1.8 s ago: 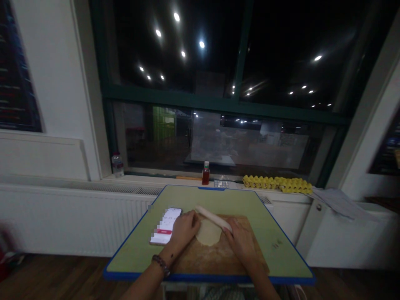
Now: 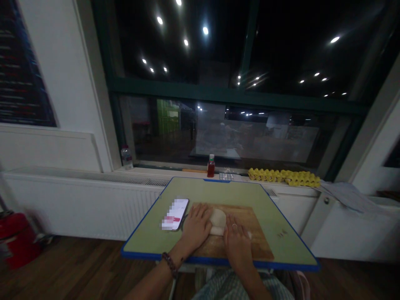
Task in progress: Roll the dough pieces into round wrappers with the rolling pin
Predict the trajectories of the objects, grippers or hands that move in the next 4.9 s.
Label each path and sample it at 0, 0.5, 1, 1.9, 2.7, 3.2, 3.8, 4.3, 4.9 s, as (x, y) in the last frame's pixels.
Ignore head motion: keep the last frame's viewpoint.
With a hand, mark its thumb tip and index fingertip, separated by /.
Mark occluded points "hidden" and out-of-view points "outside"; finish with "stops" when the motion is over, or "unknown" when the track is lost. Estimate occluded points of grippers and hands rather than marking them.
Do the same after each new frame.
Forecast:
wooden rolling pin: (222, 232) (221, 223) (219, 216) (222, 228) (220, 236) (222, 232) (221, 235) (221, 225) (217, 214)
left hand: (210, 223)/(213, 210) (210, 208)/(209, 197) (208, 202)/(205, 198) (209, 212)/(213, 204) (210, 217)/(217, 207) (213, 213)/(217, 204) (209, 218)/(215, 208) (211, 207)/(210, 200) (206, 195)/(207, 195)
right hand: (229, 230)/(227, 218) (227, 214)/(223, 206) (222, 203)/(222, 199) (221, 222)/(221, 211) (218, 236)/(218, 221) (222, 226)/(221, 215) (215, 235)/(216, 220) (218, 214)/(215, 208) (214, 214)/(211, 206)

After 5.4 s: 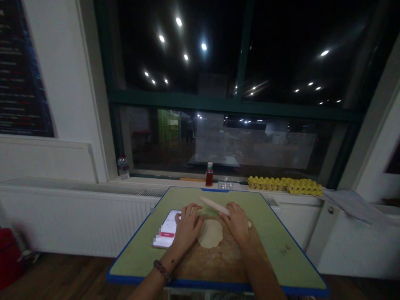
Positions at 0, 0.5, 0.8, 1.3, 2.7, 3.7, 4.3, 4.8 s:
wooden rolling pin: (225, 211) (231, 210) (229, 210) (225, 213) (224, 214) (221, 224) stops
left hand: (200, 217)/(201, 211) (218, 246)/(214, 225) (212, 247)/(216, 226) (211, 246)/(213, 224) (210, 237)/(218, 236) (219, 222)/(222, 214) (212, 213)/(208, 209) (212, 215)/(208, 205)
right hand: (223, 213)/(226, 209) (230, 210)/(232, 210) (229, 212)/(230, 211) (223, 215)/(225, 215) (222, 216)/(224, 215) (220, 227)/(216, 220) (219, 217)/(218, 218) (219, 216)/(218, 219)

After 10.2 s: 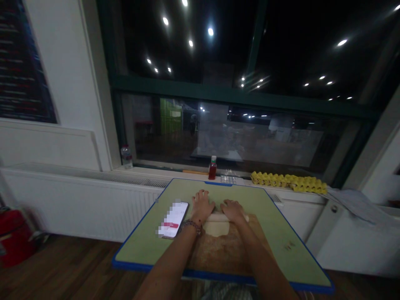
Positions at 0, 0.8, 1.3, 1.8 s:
left hand: (212, 203)/(208, 194) (212, 208)/(207, 203) stops
right hand: (222, 206)/(223, 205) (232, 205)/(234, 206) unknown

